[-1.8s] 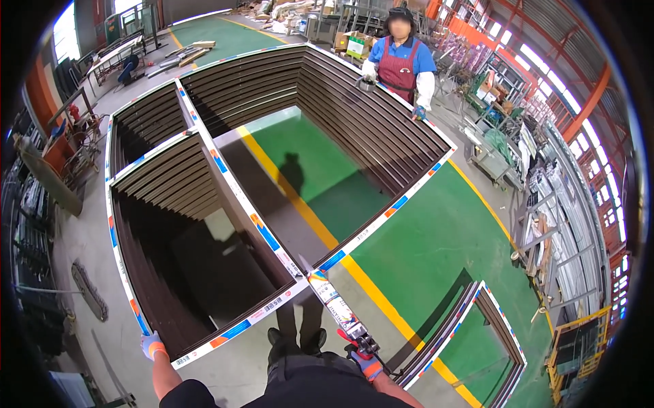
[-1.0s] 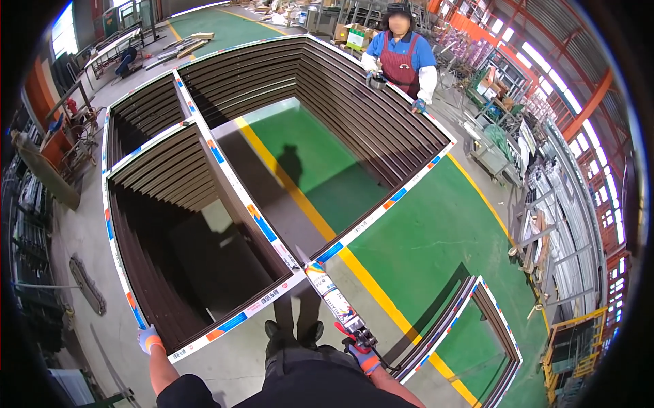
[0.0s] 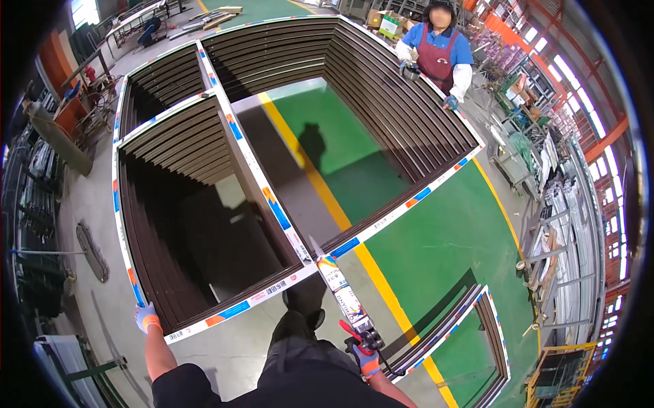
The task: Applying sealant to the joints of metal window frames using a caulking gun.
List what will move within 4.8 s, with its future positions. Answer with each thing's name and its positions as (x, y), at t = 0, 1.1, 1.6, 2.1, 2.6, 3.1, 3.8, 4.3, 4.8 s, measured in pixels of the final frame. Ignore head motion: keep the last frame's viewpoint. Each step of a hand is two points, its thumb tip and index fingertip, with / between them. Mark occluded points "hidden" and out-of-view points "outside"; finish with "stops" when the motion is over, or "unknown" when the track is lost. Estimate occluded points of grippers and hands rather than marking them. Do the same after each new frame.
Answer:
caulking gun with red handle and white sealant cartridge: (348, 303) (378, 259) (398, 224) (408, 196) (410, 206) (420, 216) (424, 227) (416, 240) (396, 254)
left hand: (150, 303)/(138, 305) (154, 312)/(140, 316) (196, 329)/(179, 337) (277, 363)/(265, 371) (285, 348)/(276, 350) (390, 215)/(391, 207) (394, 227)/(390, 221) (385, 244)/(381, 237) (365, 264)/(366, 255)
right hand: (349, 347)/(350, 342) (389, 302)/(387, 297) (421, 268)/(415, 251) (445, 235)/(435, 218) (452, 242)/(435, 228) (456, 256)/(440, 234) (467, 255)/(442, 239) (456, 263)/(437, 248) (436, 271)/(421, 270)

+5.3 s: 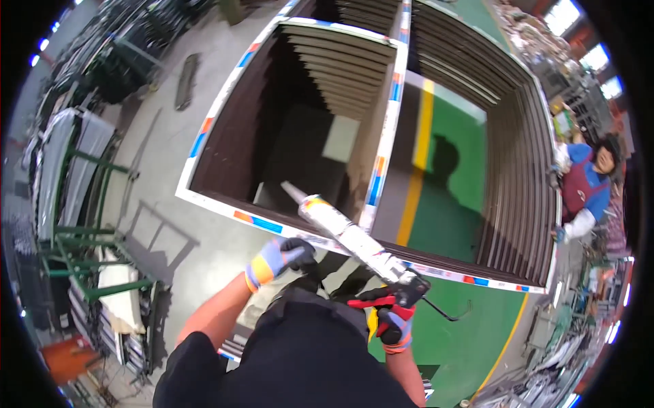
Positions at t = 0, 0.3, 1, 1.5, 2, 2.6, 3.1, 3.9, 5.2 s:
caulking gun with red handle and white sealant cartridge: (368, 249) (347, 227) (287, 201) (284, 205) (286, 198) (288, 205) (286, 198) (291, 188) (287, 187)
left hand: (303, 245)/(307, 245) (206, 146)/(198, 141) (222, 124)/(206, 122) (233, 127)/(213, 121) stops
right hand: (385, 315)/(384, 293) (369, 292)/(371, 264) (326, 224)/(316, 213) (329, 222)/(316, 218) (324, 215)/(313, 213) (327, 223)/(317, 219) (322, 217)/(312, 211) (326, 203)/(312, 205) (317, 205)/(309, 202)

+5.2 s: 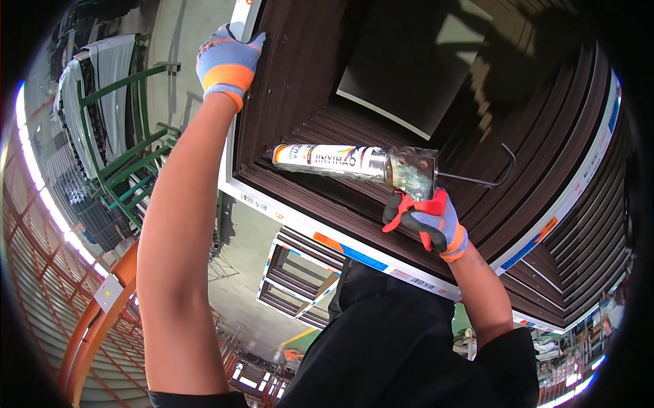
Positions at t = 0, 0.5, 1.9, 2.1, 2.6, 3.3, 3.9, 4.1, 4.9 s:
caulking gun with red handle and white sealant cartridge: (363, 162) (362, 161) (351, 179) (345, 136) (280, 100) (317, 108) (323, 108) (325, 115) (350, 151)
left hand: (263, 34)/(229, 33) (261, 35)/(230, 35) (318, 233)/(336, 202) (304, 198)/(309, 174) (224, 162)/(246, 167) (249, 122)/(255, 109) (258, 119)/(267, 112) (256, 124)/(273, 117) (267, 152)/(300, 134)
right hand: (405, 221)/(394, 193) (409, 216)/(393, 193) (299, 226)/(334, 203) (282, 247)/(314, 198) (512, 150)/(533, 161) (517, 157)/(515, 176) stops

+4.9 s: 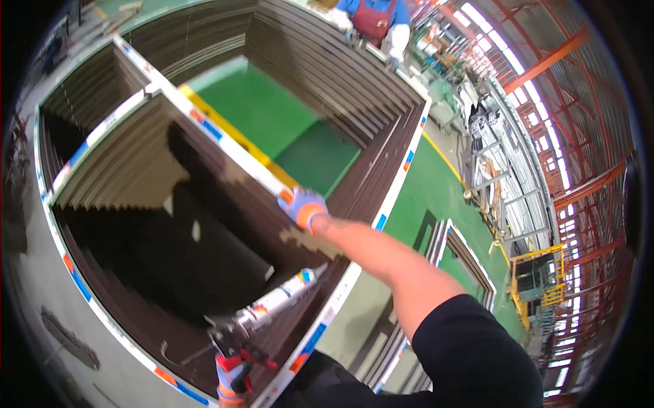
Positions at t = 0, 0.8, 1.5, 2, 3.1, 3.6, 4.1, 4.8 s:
caulking gun with red handle and white sealant cartridge: (257, 313) (261, 314) (269, 311) (271, 310) (269, 310) (263, 310) (254, 312) (259, 308)
left hand: (247, 362)/(241, 340) (247, 366)/(241, 343) (254, 364)/(253, 344) (257, 360)/(259, 345) (259, 359)/(257, 345) (253, 360)/(250, 343) (239, 365)/(240, 338) (252, 351)/(256, 332)

